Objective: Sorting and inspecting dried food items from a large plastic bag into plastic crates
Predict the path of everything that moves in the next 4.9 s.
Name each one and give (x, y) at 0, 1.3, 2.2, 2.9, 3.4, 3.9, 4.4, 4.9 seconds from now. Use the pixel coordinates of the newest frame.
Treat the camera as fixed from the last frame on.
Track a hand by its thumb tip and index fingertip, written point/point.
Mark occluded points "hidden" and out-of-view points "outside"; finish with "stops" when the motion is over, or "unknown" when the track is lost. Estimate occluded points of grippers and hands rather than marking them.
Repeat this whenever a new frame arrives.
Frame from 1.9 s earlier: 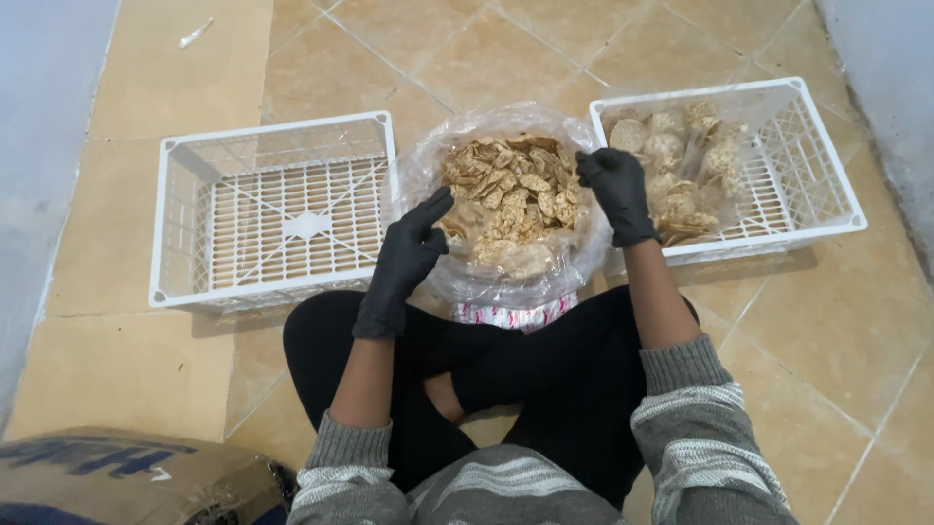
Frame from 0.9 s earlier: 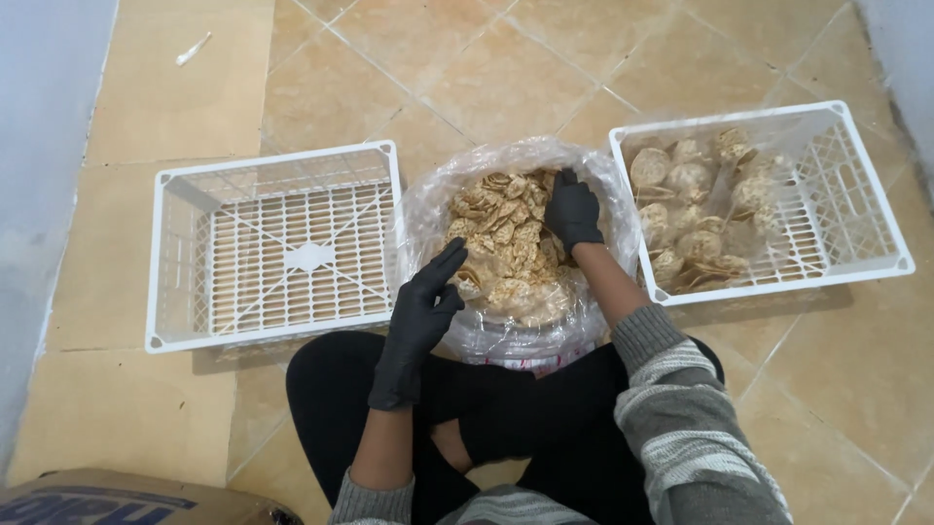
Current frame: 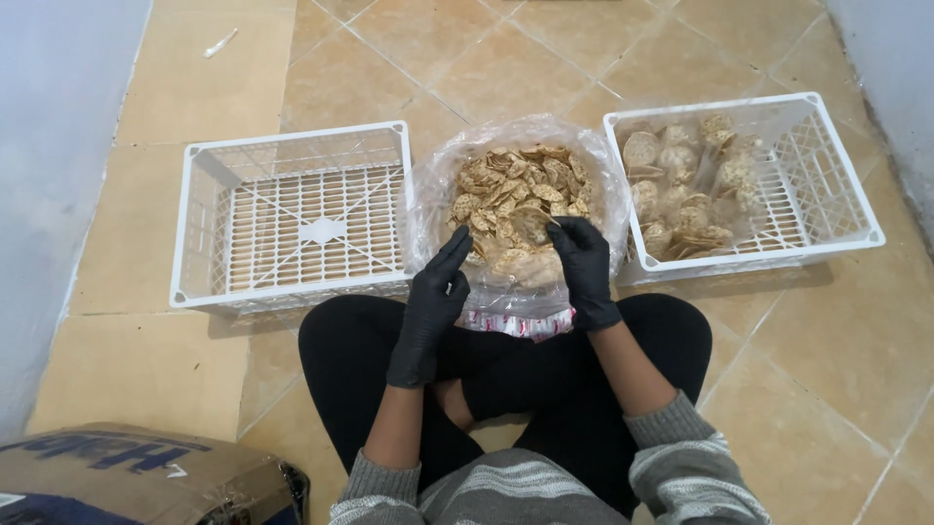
small clear plastic pouch of chips: (486, 262) (475, 293) (504, 275) (503, 276) (497, 272) (493, 267) stops
left hand: (462, 278)/(474, 236) (462, 314)/(456, 274) (508, 328)/(518, 301) (497, 325)/(509, 298) (478, 302)/(490, 287) (484, 307)/(490, 288) (478, 299)/(484, 286) (474, 295)/(483, 267)
right hand: (548, 225)/(554, 217) (488, 310)/(488, 296) (510, 277)/(519, 283) (498, 296)/(509, 292) (491, 288)/(498, 284) (488, 286)/(495, 290) (494, 271)/(502, 278) (488, 267)/(501, 274)

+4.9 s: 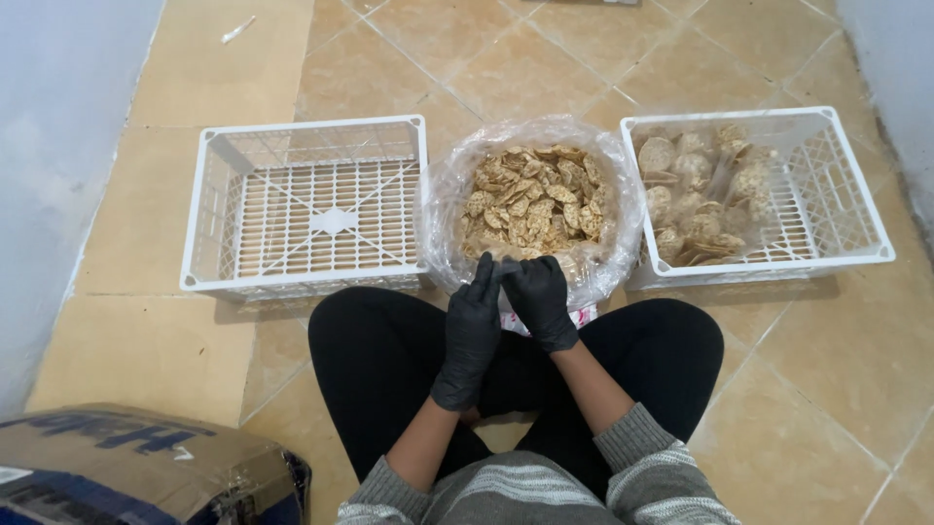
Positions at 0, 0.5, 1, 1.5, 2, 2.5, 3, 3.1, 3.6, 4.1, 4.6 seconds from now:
small clear plastic pouch of chips: (505, 265) (502, 269) (500, 269) (477, 225) (465, 170) (447, 158) (428, 144) (426, 142) (430, 136) (433, 140) (448, 188)
left hand: (487, 293)/(498, 266) (488, 298)/(495, 272) (479, 291)/(485, 252) (457, 182)/(455, 158) (441, 153)/(465, 113) (415, 134)/(447, 96) (401, 91)/(426, 57) (393, 93)/(422, 56) (394, 98)/(421, 60) (395, 105)/(428, 64) (440, 162)/(475, 139)
right hand: (501, 266)/(514, 274) (499, 279)/(504, 280) (540, 271)/(532, 254) (568, 243)/(563, 230) (561, 245)/(554, 235) (559, 244)/(552, 235) (556, 247)/(549, 237) (555, 246)/(549, 238) (554, 247)/(547, 238) (553, 247)/(547, 238) (554, 224)/(557, 215)

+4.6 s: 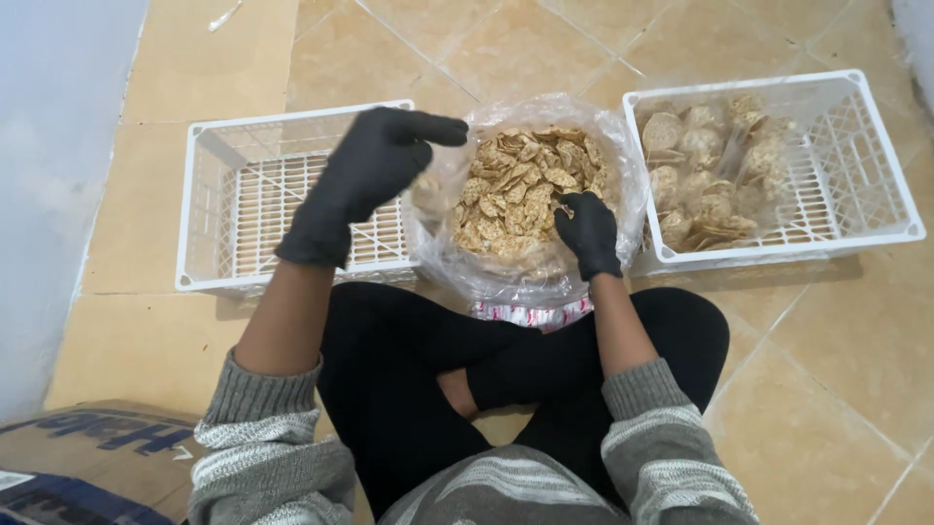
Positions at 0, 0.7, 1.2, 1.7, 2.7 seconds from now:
small clear plastic pouch of chips: (433, 182) (486, 201) (485, 183) (470, 145) (533, 191)
left hand: (424, 154)/(460, 128) (475, 193)/(505, 164) (472, 179)/(504, 147) (446, 124)/(463, 81) (511, 162)/(547, 129)
right hand: (558, 208)/(561, 199) (566, 158)/(573, 139) (572, 141)/(577, 147) (558, 145)/(561, 137) (519, 240)/(544, 214)

